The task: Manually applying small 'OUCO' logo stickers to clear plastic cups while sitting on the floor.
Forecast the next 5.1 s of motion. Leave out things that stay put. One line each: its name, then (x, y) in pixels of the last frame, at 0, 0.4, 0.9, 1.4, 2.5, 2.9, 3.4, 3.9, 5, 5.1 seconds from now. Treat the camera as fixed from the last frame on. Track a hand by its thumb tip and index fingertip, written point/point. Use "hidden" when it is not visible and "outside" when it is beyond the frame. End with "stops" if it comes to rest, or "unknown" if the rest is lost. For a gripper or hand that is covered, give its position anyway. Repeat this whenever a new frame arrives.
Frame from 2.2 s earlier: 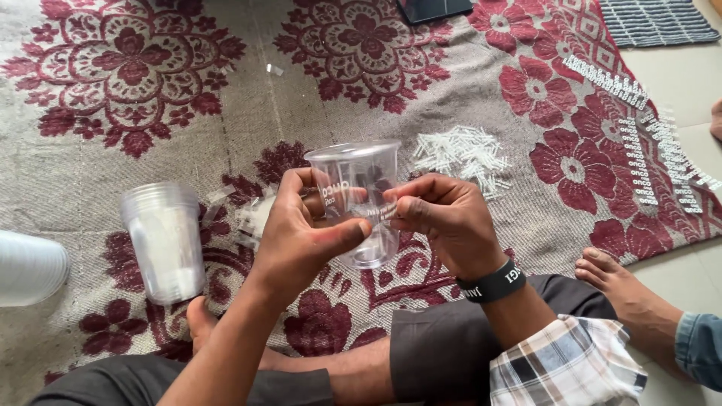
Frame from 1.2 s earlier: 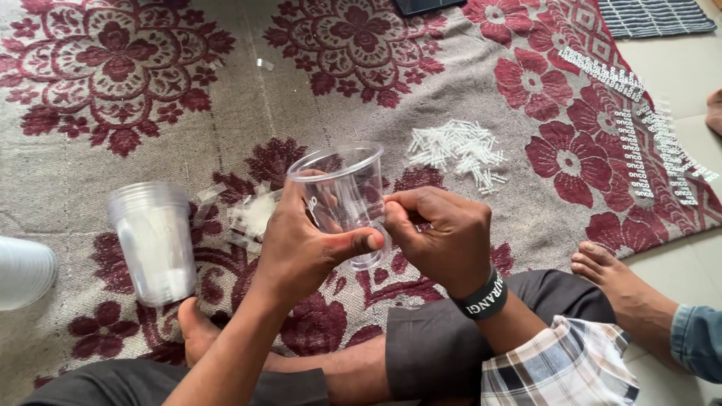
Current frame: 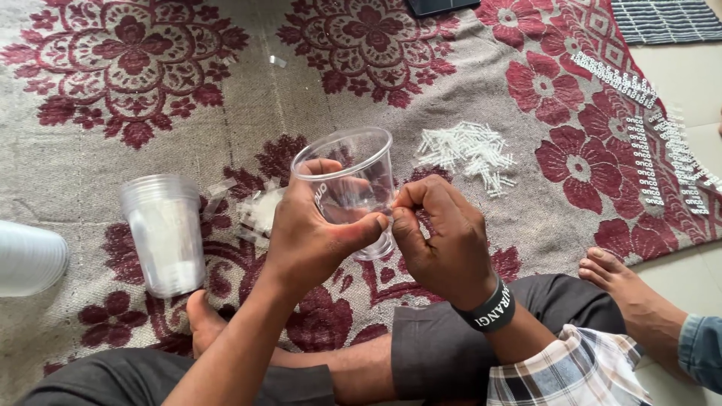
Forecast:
clear plastic cup: (352, 189) (351, 195) (349, 196) (325, 198) outside outside outside outside hidden hidden
short stack of clear plastic cups: hidden hidden hidden hidden hidden hidden hidden hidden (331, 267) (345, 258)
left hand: (382, 221)/(336, 168) (374, 220)/(342, 167) (369, 229)/(350, 166) (329, 231)/(321, 150) (3, 207)/outside (63, 164)/(43, 160) outside outside (145, 190)/(147, 167) (157, 194)/(154, 162)
right hand: (398, 208)/(404, 206) (411, 198)/(408, 203) (437, 181)/(427, 181) (462, 161)/(457, 171) (364, 236)/(356, 243) (349, 228)/(321, 236) (301, 206)/(318, 205) (201, 232)/(238, 198) (354, 286)/(368, 236) (371, 271)/(382, 228)

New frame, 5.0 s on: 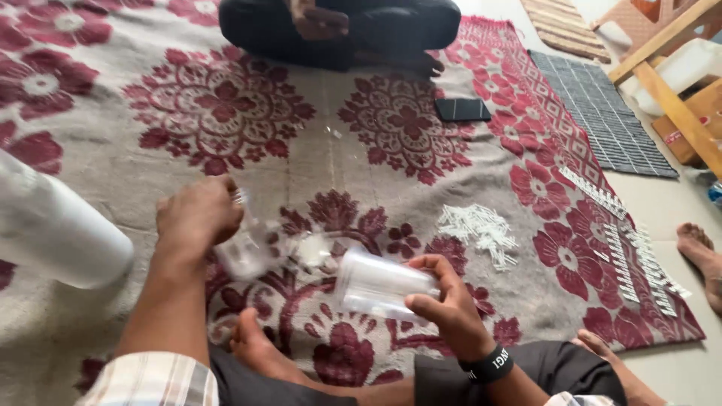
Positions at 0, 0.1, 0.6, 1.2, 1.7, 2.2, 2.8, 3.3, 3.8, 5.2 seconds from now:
short stack of clear plastic cups: (384, 288) (397, 281) (420, 259) (408, 255) (435, 295) (304, 226) (343, 243) (314, 254) hidden (342, 229)
clear plastic cup: hidden hidden hidden hidden hidden (431, 300) (419, 279) (405, 287) (411, 274) (436, 278)
left hand: (231, 208)/(232, 190) (236, 213)/(236, 188) (367, 243)/(366, 255) (346, 221)/(351, 236) (397, 253)/(402, 265) (255, 186)/(263, 190) (315, 211)/(324, 214) (319, 214)/(314, 198) (357, 218)/(360, 197) (385, 225)/(384, 215)
right hand: (409, 301)/(412, 268) (422, 291)/(421, 264) (428, 284)/(428, 256) (402, 288)/(427, 266) (408, 310)/(405, 283) (399, 349)/(411, 306) (391, 316)/(417, 276) (399, 282)/(423, 271) (403, 273)/(434, 270) (510, 210)/(505, 212)

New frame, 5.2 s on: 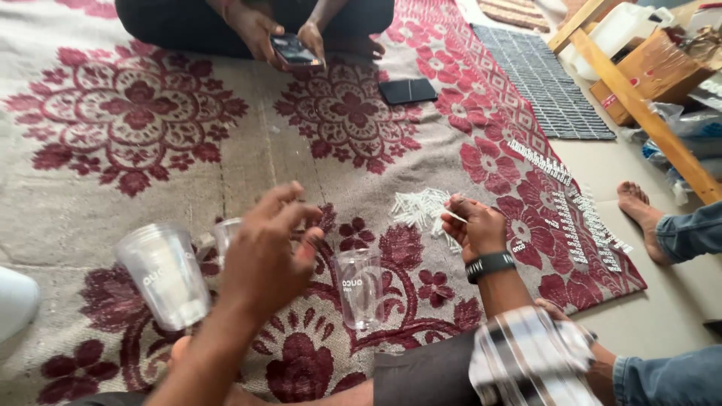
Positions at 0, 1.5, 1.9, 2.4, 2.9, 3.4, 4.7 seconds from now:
small white text sticker: (453, 215) (382, 256) (364, 276) (360, 283) stops
left hand: (319, 236)/(318, 224) (375, 278)/(372, 257) (362, 276)/(358, 270) (360, 284)/(358, 280) (360, 282)/(357, 277) (360, 284)/(357, 280) (355, 278)/(353, 279)
right hand: (459, 197)/(455, 199) (388, 261)/(385, 234) (373, 283)/(370, 274) (370, 285)/(364, 287) (373, 277)/(364, 286) (369, 284)/(359, 286) (373, 284)/(357, 288)

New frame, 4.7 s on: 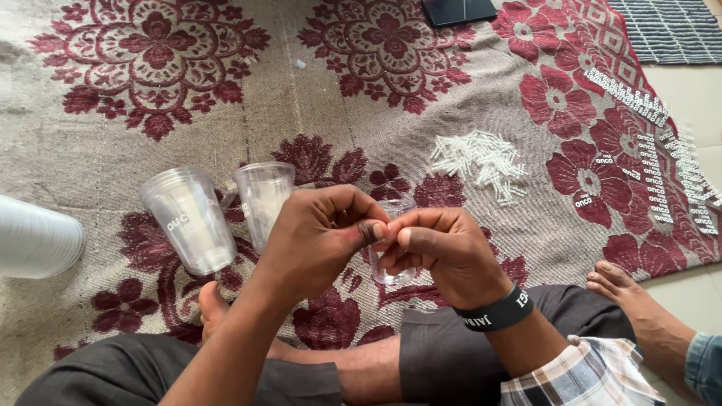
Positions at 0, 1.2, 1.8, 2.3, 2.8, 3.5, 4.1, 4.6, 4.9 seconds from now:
small white text sticker: (387, 229) (391, 231) (388, 229) (396, 219) (392, 220) (386, 212) (386, 218) (399, 207) (390, 212)
left hand: (385, 224)/(384, 225) (391, 229)/(387, 228) (390, 228)/(386, 226) (393, 224)/(392, 220) (387, 219)/(386, 219) (375, 215)/(380, 214) (377, 220)/(382, 219) (378, 215)/(383, 211) (377, 217)/(387, 204)
right hand: (407, 232)/(390, 235) (406, 231)/(391, 239) (406, 230)/(393, 231) (398, 219)/(404, 216) (406, 220)/(405, 217) (402, 221)/(393, 208) (395, 220)/(395, 211) (413, 209)/(397, 203) (399, 215)/(394, 202)

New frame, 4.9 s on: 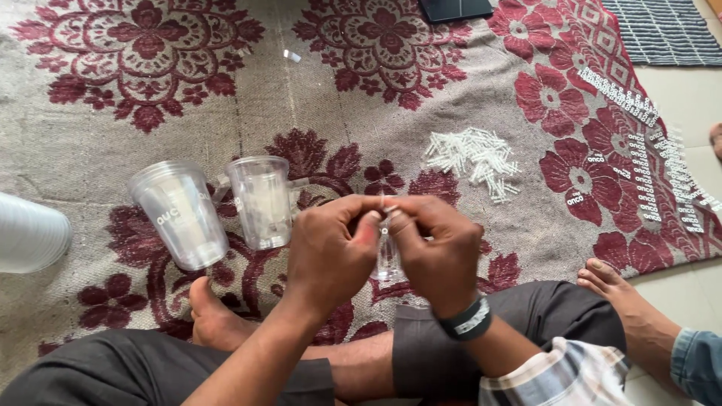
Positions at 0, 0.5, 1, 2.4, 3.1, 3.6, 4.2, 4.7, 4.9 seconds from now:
small white text sticker: (386, 210) (391, 203) (379, 202) (417, 184) (391, 186) (389, 187) (384, 189) (399, 237) (401, 237)
left hand: (373, 215)/(383, 202) (364, 209)/(380, 208) (362, 211)/(376, 205) (340, 185)/(340, 162) (395, 196)/(402, 196) (389, 197)/(393, 206) (379, 195)/(379, 207) (387, 221)/(392, 248) (393, 227)/(393, 252)
right hand: (395, 213)/(390, 200) (411, 197)/(393, 200) (400, 210)/(388, 196) (438, 185)/(418, 179) (410, 193)/(371, 189) (406, 198)/(366, 208) (393, 209)/(354, 211) (439, 207)/(434, 185) (433, 219)/(431, 205)

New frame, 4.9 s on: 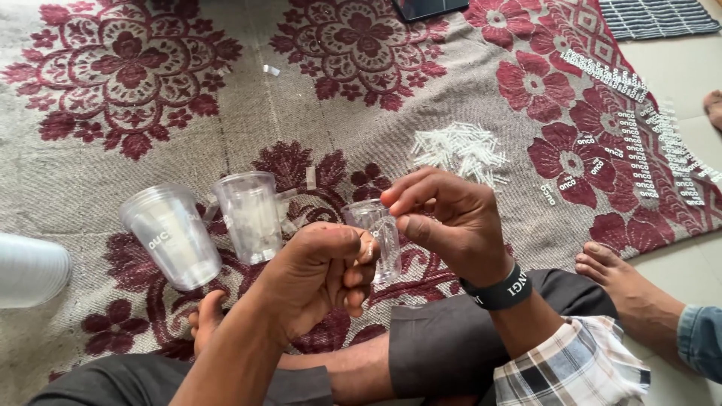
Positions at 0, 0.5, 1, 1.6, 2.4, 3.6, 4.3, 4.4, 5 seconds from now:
small white text sticker: (371, 244) (383, 239) (383, 241) (385, 248) stops
left hand: (362, 235)/(365, 259) (369, 242)/(369, 262) (370, 242)/(368, 263) (371, 255)/(369, 271) stops
right hand: (401, 222)/(398, 209) (399, 225)/(398, 216) (410, 217)/(403, 210) (447, 198)/(449, 215) (436, 199)/(432, 201) (450, 174)/(447, 211) (440, 195)/(431, 197) (444, 199)/(438, 199) (447, 194)/(441, 194)

